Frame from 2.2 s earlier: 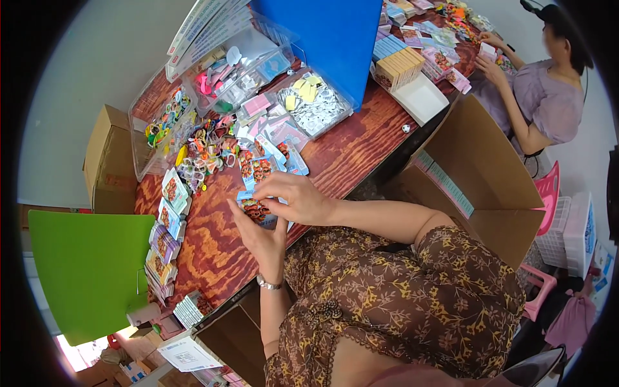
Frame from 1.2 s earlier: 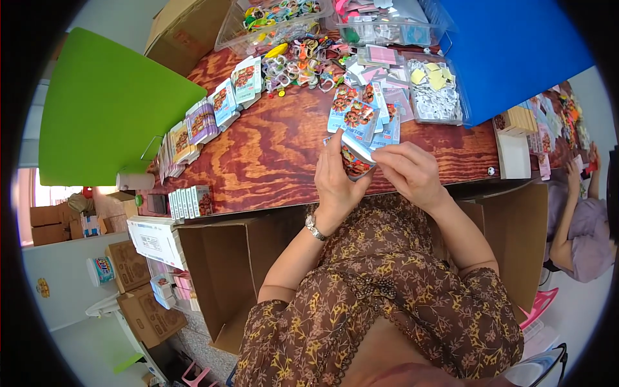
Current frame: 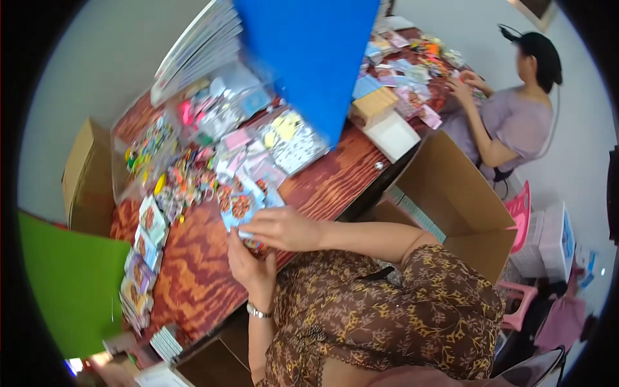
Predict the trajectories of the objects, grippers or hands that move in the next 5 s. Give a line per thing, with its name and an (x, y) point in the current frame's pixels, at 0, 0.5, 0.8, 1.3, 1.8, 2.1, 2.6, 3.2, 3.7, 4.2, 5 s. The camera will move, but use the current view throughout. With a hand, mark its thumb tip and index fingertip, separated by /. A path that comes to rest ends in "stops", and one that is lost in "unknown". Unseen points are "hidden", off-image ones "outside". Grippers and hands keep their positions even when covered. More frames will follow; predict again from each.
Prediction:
light blue printed carton: (251, 241) (253, 240) (253, 237) (250, 242) (241, 241) (241, 240) (249, 246) (244, 240) (231, 257) (230, 262) (234, 232)
pink card in clear sleeve: (236, 140) (236, 140) (236, 140) (236, 140) (236, 140) (236, 140) (236, 140) (236, 140) (236, 140) (239, 137) (215, 211)
left hand: (268, 246)/(234, 227) (273, 243)/(233, 224) (273, 241)/(234, 223) (268, 244)/(228, 231) (259, 244)/(214, 232) (262, 240)/(212, 233) (254, 243)/(216, 231) (269, 241)/(207, 234) (255, 249)/(217, 245) (251, 254)/(220, 255) (253, 231)/(221, 236)
right hand: (256, 239)/(244, 228) (258, 242)/(249, 234) (258, 239)/(250, 232) (265, 250)/(245, 242) (252, 244)/(232, 230) (254, 230)/(237, 219) (252, 247)/(233, 232) (254, 214)/(241, 209) (243, 171)/(238, 167) (241, 147)/(244, 144) (236, 196)/(225, 186)

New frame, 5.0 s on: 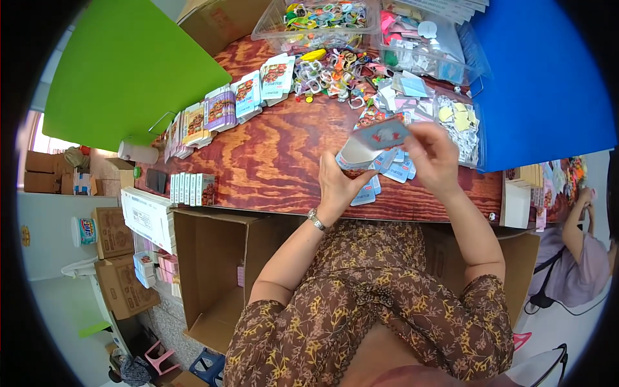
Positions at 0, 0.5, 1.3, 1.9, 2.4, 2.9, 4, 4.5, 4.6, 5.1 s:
light blue printed carton: (356, 158) (352, 165) (329, 164) (334, 177) (331, 192) (320, 171) (321, 155) (322, 157) (323, 158) (326, 159)
pink card in clear sleeve: (381, 134) (364, 155) hidden hidden hidden hidden hidden hidden hidden hidden
yellow ring trinket: hidden hidden hidden hidden hidden hidden (350, 69) (319, 156) stops
left hand: (372, 172)/(341, 151) (363, 176)/(337, 156) (342, 180)/(312, 157) (344, 189)/(317, 159) (345, 192)/(317, 163) (339, 189)/(306, 162) (340, 173)/(310, 157) (343, 172)/(308, 153) stops
right hand: (409, 140)/(411, 125) (390, 157)/(385, 147) (367, 98)/(366, 94) (364, 98)/(361, 95) (360, 100)/(359, 96) (363, 83)/(361, 81) (351, 69)/(357, 72) (326, 145)/(332, 143) (329, 143)/(335, 142) (327, 146)/(327, 141)

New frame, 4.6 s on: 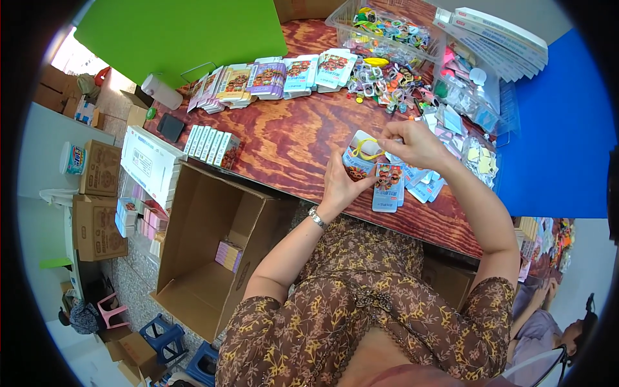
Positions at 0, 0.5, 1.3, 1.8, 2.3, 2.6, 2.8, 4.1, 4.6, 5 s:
light blue printed carton: (361, 157) (365, 159) (371, 162) (375, 162) (371, 163) (377, 169) (375, 169) (384, 173) (403, 168) (408, 165)
small yellow and silver packets: hidden hidden hidden hidden hidden hidden hidden (472, 168) (484, 157) (487, 159)
left hand: (375, 178)/(348, 150) (378, 180)/(354, 148) (385, 184)/(369, 151) (385, 185)/(369, 150) (385, 185)/(372, 149) (385, 190)/(371, 156) (384, 191)/(370, 156) (389, 195)/(377, 158) (404, 191)/(394, 155) (408, 187)/(399, 151)
right hand: (381, 145)/(383, 145) (379, 147)/(379, 142) (386, 170)/(382, 156) (471, 151)/(480, 144) (470, 145)/(472, 146) (467, 180)/(467, 175) (461, 187)/(462, 176) (464, 176)/(466, 174) (475, 157)/(475, 154) (484, 158)/(486, 151)

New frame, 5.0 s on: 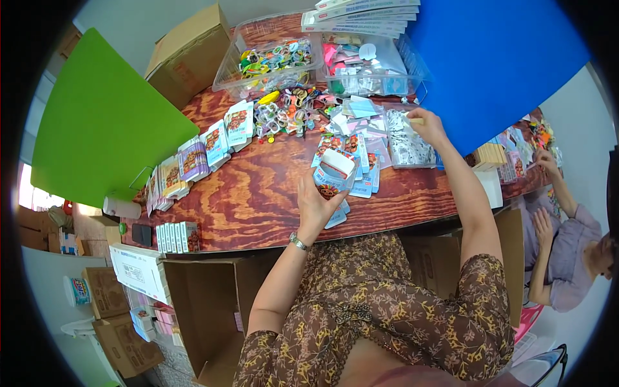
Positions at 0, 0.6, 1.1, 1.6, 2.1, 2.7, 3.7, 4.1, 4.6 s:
light blue printed carton: (334, 174) (333, 173) (309, 182) (278, 213) (279, 221) (280, 217) (280, 224) (281, 224) (285, 222)
small yellow and silver packets: (415, 121) (387, 124) (310, 177) (281, 214) hidden hidden hidden hidden hidden
left hand: (345, 192)/(318, 167) (345, 190)/(318, 167) (335, 194)/(291, 170) (290, 224)/(264, 210) (282, 232)/(275, 224) (283, 228)/(277, 219) (289, 230)/(276, 224) (289, 230)/(275, 223) (287, 229)/(282, 223)
right hand: (411, 121)/(410, 114) (380, 130)/(375, 113) (327, 171)/(317, 157) (295, 216)/(285, 205) (297, 219)/(285, 214) (296, 213)/(284, 201) (292, 224)/(284, 221) (295, 224)/(284, 223) (303, 221)/(288, 218)

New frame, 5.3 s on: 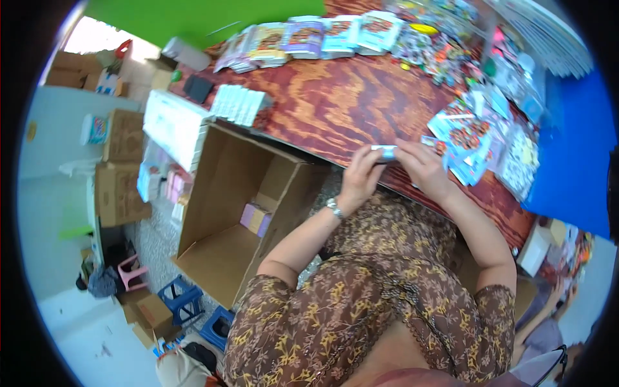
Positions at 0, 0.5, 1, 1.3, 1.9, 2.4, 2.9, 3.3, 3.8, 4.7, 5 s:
light blue printed carton: (385, 154) (272, 104) (278, 112) stops
light blue printed carton: (434, 153) (434, 153) (436, 166) (432, 145) (414, 159) (415, 146) (411, 147) (403, 137) (399, 141) (406, 132) (401, 138)
blue card in clear sleeve: (498, 102) (498, 102) (498, 102) (498, 102) (499, 100) (500, 97) (430, 149) (401, 142) hidden hidden hidden
white ring trinket: hidden hidden hidden hidden hidden hidden hidden hidden (439, 77) (420, 112) (410, 131)
left hand: (382, 166)/(381, 149) (271, 112)/(268, 97) (275, 110)/(273, 93) (383, 158)/(377, 115) (413, 181)/(398, 142) (419, 168)/(397, 137) (416, 165)/(395, 134) (406, 159)/(387, 128) (401, 160)/(384, 131) (413, 152)/(389, 125) (412, 154)/(388, 124)
right hand: (402, 166)/(395, 152) (442, 148)/(439, 132) (433, 164)/(432, 133) (428, 147)/(435, 121) (489, 100)/(494, 95) (511, 109)/(511, 104) (445, 155)/(447, 148) (432, 128)/(434, 117) (437, 72)/(445, 70) (424, 109)/(420, 110) (414, 133)/(418, 128)

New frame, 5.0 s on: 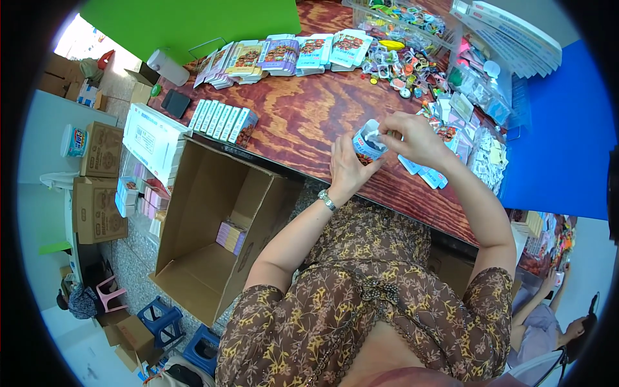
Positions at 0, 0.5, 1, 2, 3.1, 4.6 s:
light blue printed carton: (368, 143) (379, 143) (365, 155) (363, 154) (369, 154) (381, 153)
white ring trinket: (377, 137) (370, 147) (363, 155) (363, 155) hidden hidden
small yellow and silver packets: hidden hidden (492, 156) (489, 153) (487, 159) (387, 148)
left hand: (380, 160)/(356, 133) (387, 161)/(365, 131) (374, 168)/(358, 144) (374, 171)/(358, 143) (376, 171)/(362, 142) (388, 171)/(372, 142)
right hand: (381, 139)/(384, 134) (395, 142)/(393, 128) (495, 150)/(498, 151) (490, 155)/(490, 151) (482, 163)/(484, 161) (391, 159)/(391, 147)

